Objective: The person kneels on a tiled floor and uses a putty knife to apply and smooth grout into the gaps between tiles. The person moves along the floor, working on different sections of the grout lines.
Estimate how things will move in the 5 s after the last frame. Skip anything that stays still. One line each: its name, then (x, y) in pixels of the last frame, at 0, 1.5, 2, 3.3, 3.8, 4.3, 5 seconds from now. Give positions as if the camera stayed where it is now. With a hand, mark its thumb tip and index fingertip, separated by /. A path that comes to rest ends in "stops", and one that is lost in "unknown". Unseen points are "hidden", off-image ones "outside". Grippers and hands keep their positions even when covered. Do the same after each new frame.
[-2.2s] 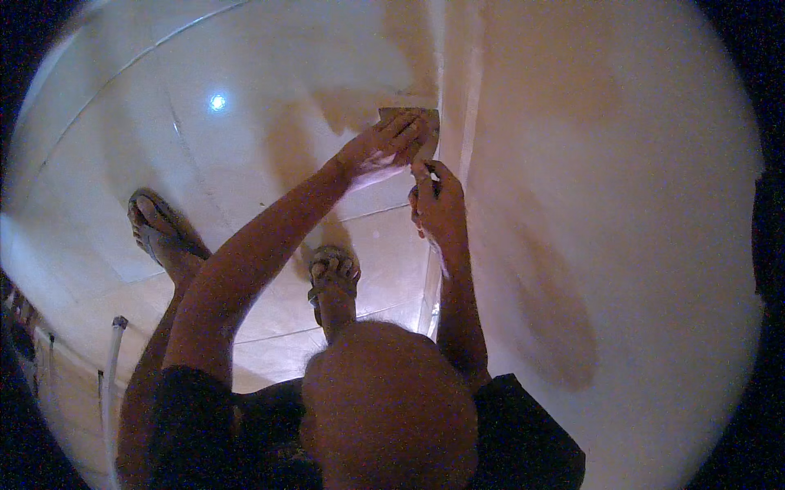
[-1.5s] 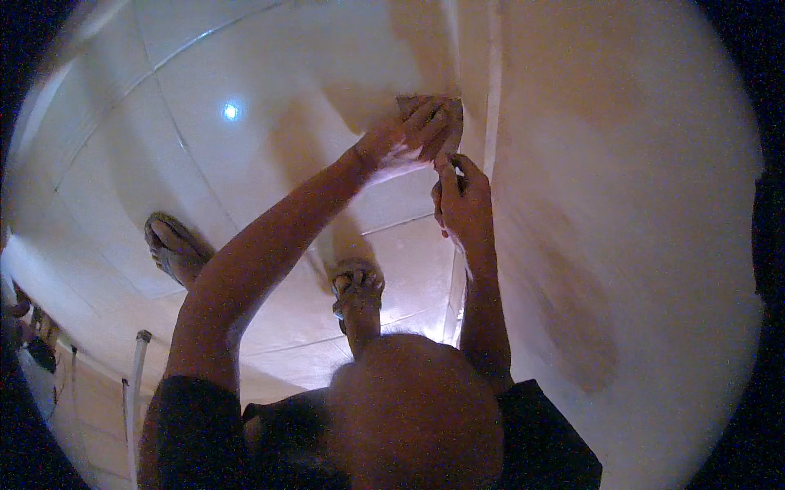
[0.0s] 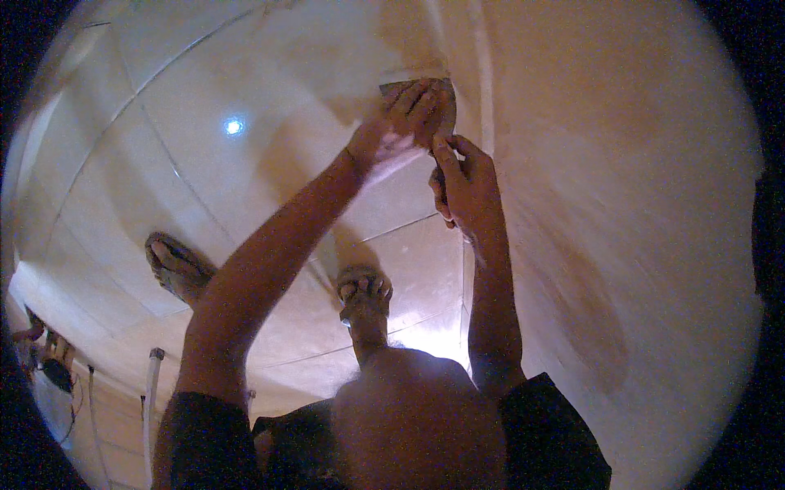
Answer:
putty knife with red and black handle: (442, 132) (424, 153) (427, 158) (426, 233) (430, 225) (427, 207) (422, 193)
left hand: (424, 130)/(437, 100) (404, 147)/(418, 119) (403, 150)/(421, 122) (422, 230)/(440, 203) (427, 228)/(436, 200) (422, 211)/(436, 182) (418, 196)/(430, 164)
right hand: (434, 143)/(429, 158) (416, 165)/(414, 171) (416, 164)/(415, 179) (432, 235)/(420, 251) (426, 238)/(423, 243) (419, 220)/(421, 225) (416, 202)/(417, 207)

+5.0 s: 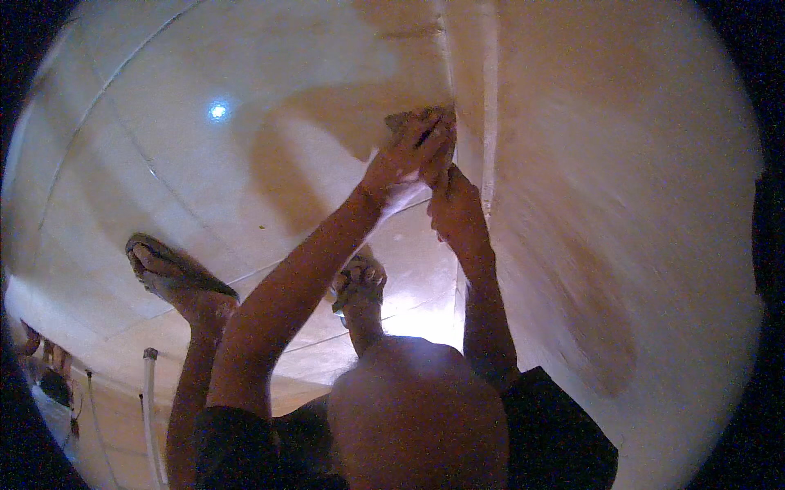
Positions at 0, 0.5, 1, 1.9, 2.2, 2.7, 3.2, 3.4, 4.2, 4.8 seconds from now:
putty knife with red and black handle: (442, 164) (443, 164) (453, 155) (453, 161) (455, 160) (428, 209) (398, 237) (397, 211) (377, 259) (365, 214)
left hand: (437, 168)/(452, 132) (437, 164)/(452, 127) (443, 155)/(460, 125) (447, 159)/(458, 129) (443, 154)/(458, 122) (420, 207)/(441, 166) (388, 239)/(408, 199) (391, 214)/(409, 173) (372, 258)/(387, 218) (357, 210)/(373, 170)
right hand: (435, 174)/(434, 180) (435, 169)/(437, 176) (445, 160)/(442, 175) (450, 161)/(444, 187) (448, 157)/(443, 186) (415, 214)/(413, 225) (392, 242)/(384, 249) (384, 229)/(384, 236) (376, 261)/(369, 259) (356, 216)/(345, 219)

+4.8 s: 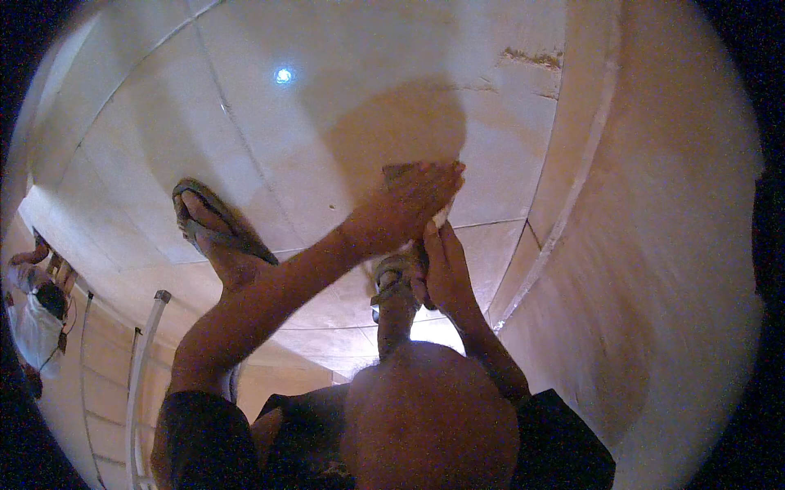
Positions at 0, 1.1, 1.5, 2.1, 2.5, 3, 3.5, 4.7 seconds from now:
putty knife with red and black handle: (438, 218) (382, 181) (381, 218) (387, 136) (372, 223) (377, 183) (341, 190) (281, 78)
left hand: (429, 212)/(456, 177) (378, 170)/(407, 138) (378, 205)/(402, 174) (388, 131)/(414, 96) (369, 211)/(390, 182) (381, 166)/(402, 128) (343, 175)/(360, 140) (303, 58)/(325, 15)
right hand: (432, 218)/(416, 217) (365, 190)/(359, 209) (368, 225)/(364, 240) (370, 152)/(358, 175) (355, 234)/(354, 254) (366, 184)/(360, 206) (324, 202)/(326, 221) (255, 84)/(252, 111)

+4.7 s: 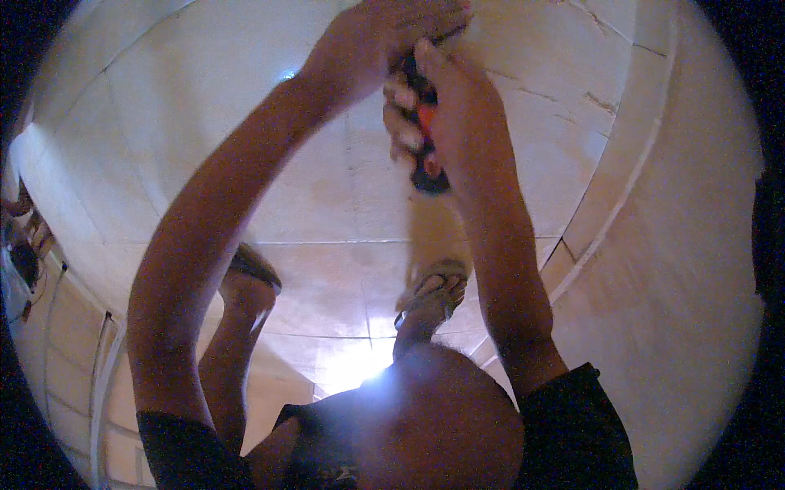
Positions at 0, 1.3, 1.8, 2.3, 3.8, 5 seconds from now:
putty knife with red and black handle: (423, 49) (484, 131) (518, 72) (419, 271) (480, 325) (473, 326)
left hand: (437, 41)/(462, 11) (475, 125)/(507, 100) (511, 69)/(540, 45) (418, 274)/(438, 241) (484, 317)/(506, 308) (476, 325)/(483, 318)
right hand: (424, 41)/(401, 67) (481, 129)/(466, 150) (522, 74)/(505, 94) (409, 295)/(405, 269) (483, 334)/(472, 332) (475, 329)/(466, 335)

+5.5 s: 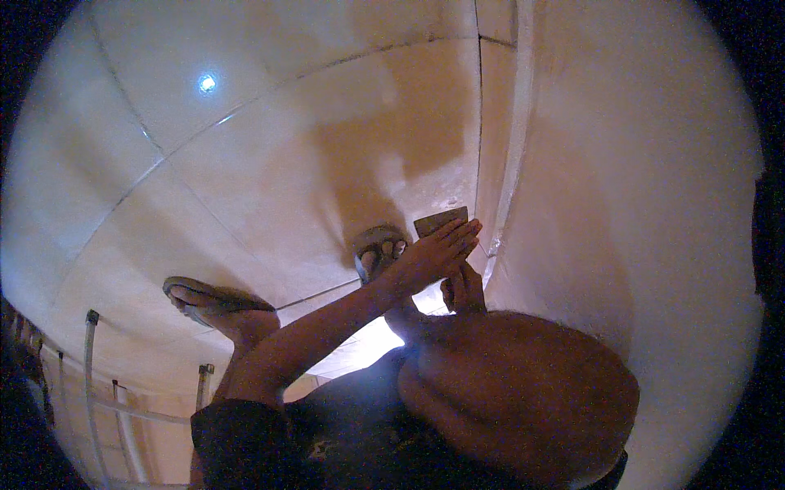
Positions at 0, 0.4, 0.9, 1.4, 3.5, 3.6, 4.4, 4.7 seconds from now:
putty knife with red and black handle: (453, 257) (423, 183) (427, 193) (420, 120) (335, 258) (357, 260) (400, 282) (410, 279)
left hand: (457, 260)/(475, 236) (419, 174)/(441, 139) (424, 187)/(448, 154) (420, 117)/(441, 87) (335, 223)/(368, 194) (354, 244)/(384, 223) (395, 286)/(417, 269) (402, 278)/(424, 260)
right hand: (450, 260)/(442, 267) (423, 199)/(409, 197) (427, 205)/(416, 205) (423, 138)/(412, 144) (341, 269)/(330, 257) (351, 290)/(350, 273) (401, 289)/(400, 274) (409, 286)/(407, 288)

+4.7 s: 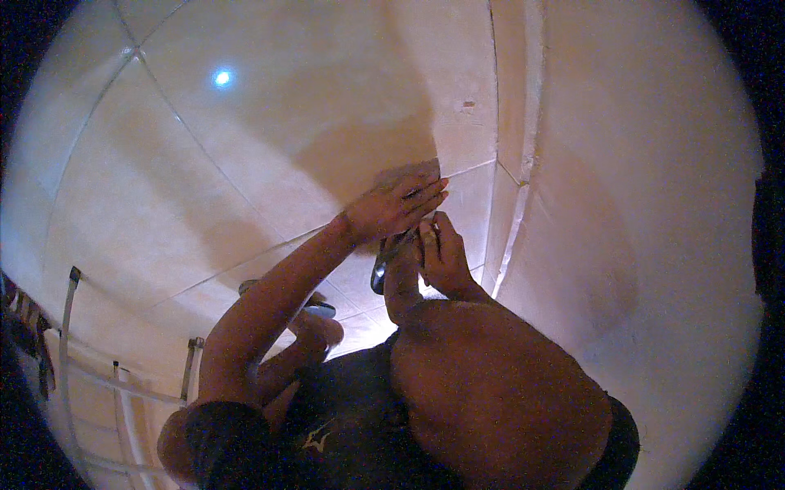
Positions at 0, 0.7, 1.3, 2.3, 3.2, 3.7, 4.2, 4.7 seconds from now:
putty knife with red and black handle: (426, 216) (431, 210) (422, 128) (470, 246) (472, 180) (479, 195) (483, 157) (485, 179)
left hand: (415, 217)/(443, 191) (422, 210)/(445, 177) (418, 127)/(440, 93) (466, 243)/(490, 219) (470, 170)/(494, 141) (474, 186)/(494, 163) (478, 154)/(499, 121) (480, 176)/(498, 147)
right hand: (425, 221)/(423, 227) (426, 219)/(424, 222) (423, 135)/(420, 147) (470, 247)/(463, 244) (479, 177)/(467, 194) (485, 196)/(475, 211) (488, 156)/(479, 179) (490, 178)/(479, 197)

